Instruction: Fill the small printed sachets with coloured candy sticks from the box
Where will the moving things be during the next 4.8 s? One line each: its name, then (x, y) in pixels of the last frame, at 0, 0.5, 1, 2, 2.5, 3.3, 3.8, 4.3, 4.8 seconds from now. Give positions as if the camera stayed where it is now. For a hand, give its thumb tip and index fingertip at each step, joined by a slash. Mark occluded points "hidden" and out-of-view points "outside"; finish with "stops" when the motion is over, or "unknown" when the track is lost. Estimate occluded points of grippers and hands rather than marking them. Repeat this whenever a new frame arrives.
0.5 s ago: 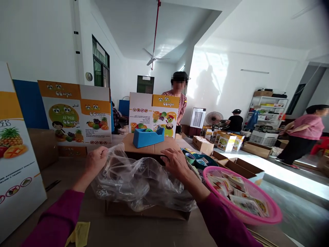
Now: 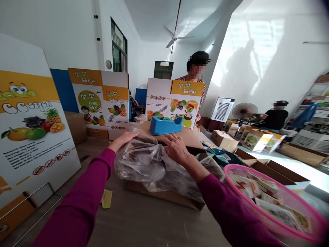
clear plastic liner bag: (157, 168) (158, 168) (160, 173) (170, 168) (183, 175) (168, 164) (159, 162) (152, 160) (155, 158)
left hand: (139, 132)/(134, 138) (132, 134)/(130, 141) (143, 179)/(145, 180) (176, 190)/(177, 185) unknown
right hand: (167, 146)/(160, 140) (162, 142)/(158, 140) (162, 144)/(157, 141) (206, 179)/(205, 178) (219, 216)/(211, 214) (162, 187)/(157, 183) (170, 175)/(177, 153) (161, 184)/(158, 177) outside

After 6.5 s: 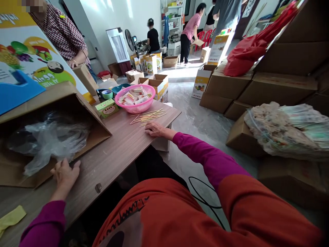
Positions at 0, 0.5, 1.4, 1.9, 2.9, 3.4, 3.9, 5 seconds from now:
left hand: (79, 159)/(71, 152) (67, 200)/(47, 194) (63, 204)/(57, 196) (63, 204)/(56, 194) (65, 202)/(60, 195) (65, 201)/(60, 196) (64, 202)/(60, 196) (65, 205)/(64, 193)

